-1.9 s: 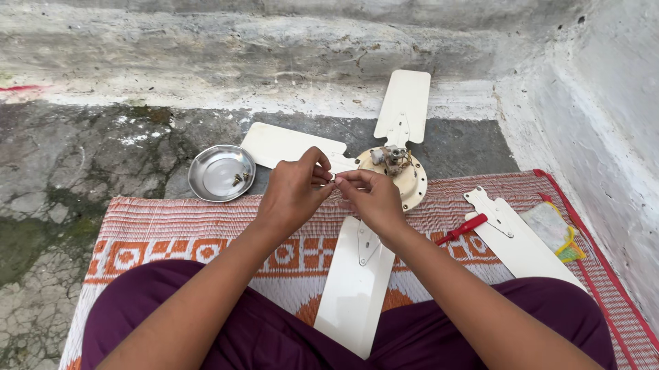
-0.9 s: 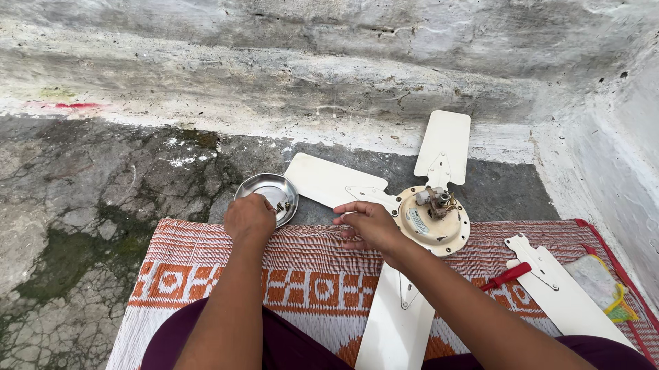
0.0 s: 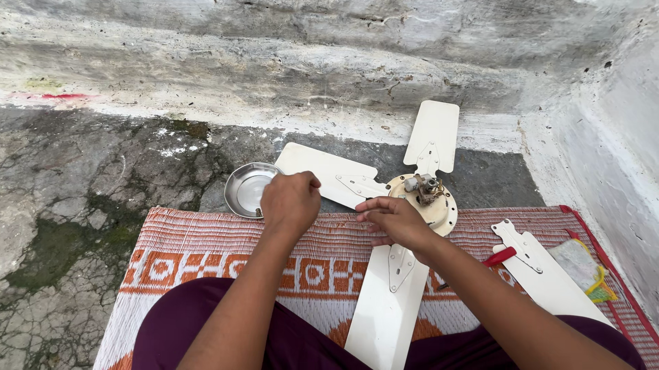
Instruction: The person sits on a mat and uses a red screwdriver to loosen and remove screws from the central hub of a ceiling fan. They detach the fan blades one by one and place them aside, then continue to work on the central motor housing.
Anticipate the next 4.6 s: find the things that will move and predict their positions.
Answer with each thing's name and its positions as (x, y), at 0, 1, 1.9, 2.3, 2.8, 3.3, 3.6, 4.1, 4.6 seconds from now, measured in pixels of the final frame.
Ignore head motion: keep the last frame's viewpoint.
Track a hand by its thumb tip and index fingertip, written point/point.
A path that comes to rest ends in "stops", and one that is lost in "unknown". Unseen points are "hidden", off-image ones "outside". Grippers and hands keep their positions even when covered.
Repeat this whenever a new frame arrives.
white fan blade: (387, 303) (382, 310) (398, 293) (476, 275) (605, 277) (611, 281) (590, 282) (575, 280) (585, 289)
left hand: (310, 189)/(315, 189) (369, 266)/(363, 245) (382, 231)/(383, 238) (423, 219)/(424, 224) (554, 226)/(549, 228) (556, 255)/(554, 231) (531, 265)/(539, 247) (517, 266)/(528, 249) (474, 241)/(493, 239)
right hand: (367, 214)/(357, 213) (425, 272)/(422, 264) (426, 270)/(415, 271) (492, 248)/(470, 241) (581, 313)/(623, 261) (575, 300)/(611, 265) (560, 300)/(590, 263) (551, 301)/(581, 269) (550, 249)/(547, 230)

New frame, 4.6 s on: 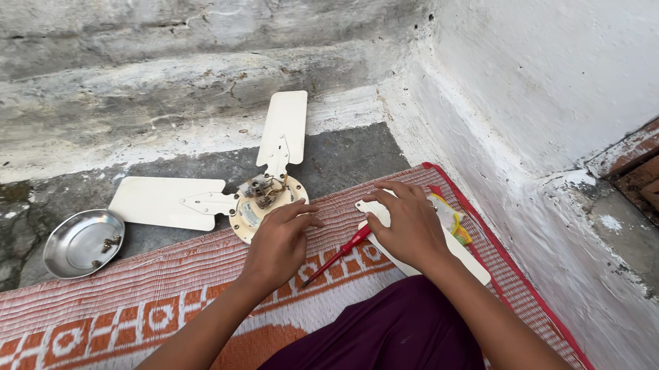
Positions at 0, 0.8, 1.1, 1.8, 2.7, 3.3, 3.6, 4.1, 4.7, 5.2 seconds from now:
ceiling fan motor hub with attached blades: (266, 202) (267, 211) (267, 207) (268, 238) (259, 235) (250, 244) (254, 245) (240, 248) stops
red screwdriver: (341, 253) (341, 253) (341, 253) (341, 253) (337, 266) (330, 227) (330, 223) (322, 233) (308, 241) (286, 243)
left hand: (299, 233)/(317, 225) (273, 246)/(226, 193) (261, 240)/(220, 207) (225, 245)/(231, 226) (223, 243)/(219, 234) (204, 246)/(212, 231) (213, 235)/(220, 222) (223, 225)/(232, 212) (265, 269)/(262, 273) (253, 276)/(265, 267)
right hand: (370, 218)/(369, 200) (296, 191)/(295, 193) (293, 185)/(288, 189) (302, 252)/(306, 245) (351, 256)/(338, 250) (337, 227)/(347, 219) (342, 226)/(347, 216) (335, 240)/(324, 225) (318, 247)/(313, 236) (304, 229)/(298, 232)

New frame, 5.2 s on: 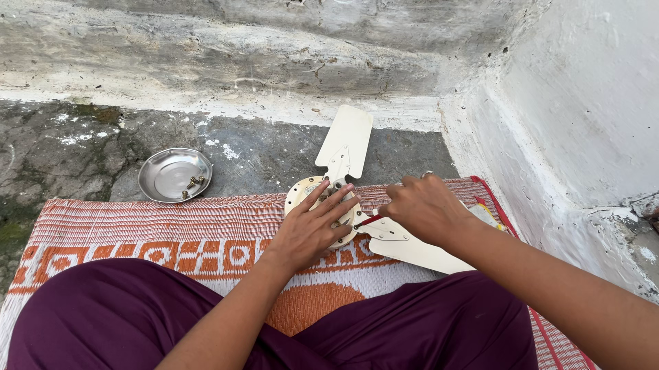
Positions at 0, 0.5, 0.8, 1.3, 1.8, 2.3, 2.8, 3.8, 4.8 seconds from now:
right hand: (395, 209)/(387, 211) (391, 210)/(401, 216) (385, 206)/(391, 211) (381, 233)/(385, 224) (397, 216)/(398, 219) (384, 212)/(390, 210) (385, 212)/(404, 211) (400, 210)/(400, 203) (390, 208)/(414, 211)

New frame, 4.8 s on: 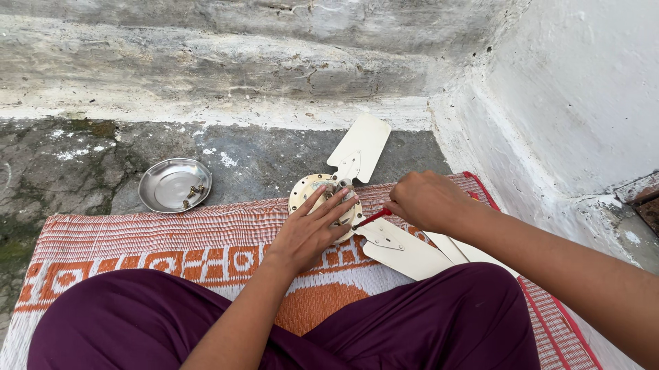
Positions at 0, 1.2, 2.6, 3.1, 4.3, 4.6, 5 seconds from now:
red screwdriver: (376, 217) (358, 216) (378, 222) (376, 219) (381, 216) (380, 216) (375, 222)
left hand: (328, 234)/(346, 230) (327, 238)/(321, 243) (306, 240)/(320, 197) (300, 232)/(317, 199) (293, 204)/(301, 190) stops
right hand: (385, 207)/(408, 208) (379, 203)/(368, 197) (389, 228)/(398, 218) (397, 214)/(389, 210) (389, 225)/(393, 206) (390, 220)/(390, 203) (386, 220)/(406, 216)

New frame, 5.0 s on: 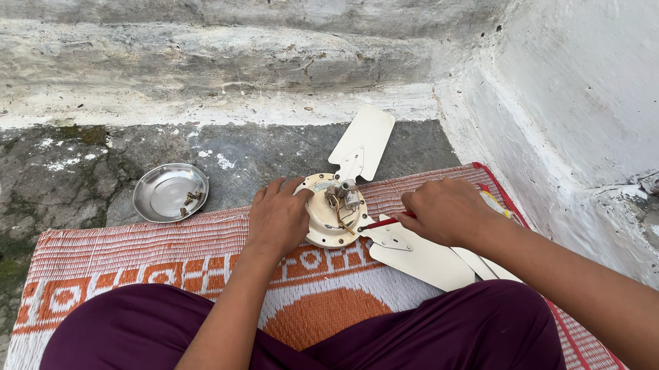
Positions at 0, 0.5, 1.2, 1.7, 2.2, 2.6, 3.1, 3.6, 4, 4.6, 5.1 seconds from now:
left hand: (300, 209)/(308, 193) (298, 208)/(308, 195) (297, 208)/(308, 194) (298, 209)/(307, 195) (297, 209)/(306, 196) (297, 210)/(306, 197) (297, 210)/(306, 196) (296, 211)/(306, 198) (297, 211)/(306, 198) (296, 211)/(303, 179) (315, 210)/(305, 186)
right hand: (398, 220)/(420, 215) (398, 213)/(425, 216) (413, 222)/(412, 205) (411, 224)/(404, 205) (411, 223)/(405, 206) (408, 220)/(415, 210) (408, 224)/(414, 213) (409, 225)/(402, 209) (407, 229)/(407, 211) (405, 234)/(415, 214) (399, 221)/(416, 220)

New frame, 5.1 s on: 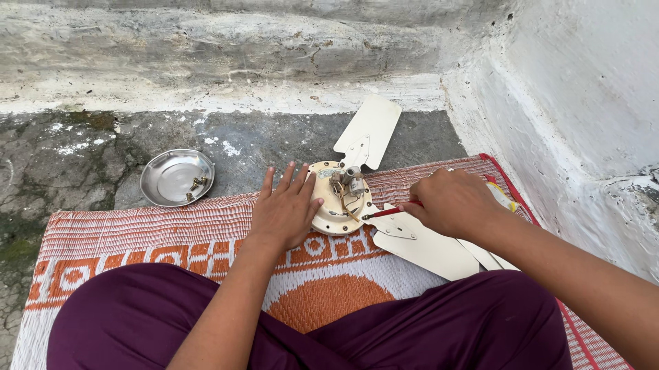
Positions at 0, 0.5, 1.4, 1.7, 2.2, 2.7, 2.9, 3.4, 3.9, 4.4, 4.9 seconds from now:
red screwdriver: (394, 211) (397, 206) (394, 200) (394, 207) (397, 204) (396, 204) (396, 203) (395, 205) (407, 208) (337, 275) (337, 283)
left hand: (320, 198)/(311, 174) (324, 210)/(308, 177) (326, 218)/(306, 178) (324, 219)/(306, 179) (321, 221)/(307, 181) (325, 225)/(305, 180) (325, 226)/(306, 180) (326, 227)/(307, 182) (324, 229)/(305, 183) (311, 235)/(300, 186) (311, 238)/(305, 188)
right hand: (404, 209)/(421, 208) (407, 212)/(414, 200) (418, 206)/(419, 189) (409, 214)/(419, 202) (407, 212)/(413, 197) (407, 211)/(414, 197) (411, 213)/(415, 192) (409, 209)/(416, 200) (427, 216)/(424, 201) (349, 290)/(350, 275) (383, 251)/(385, 252)

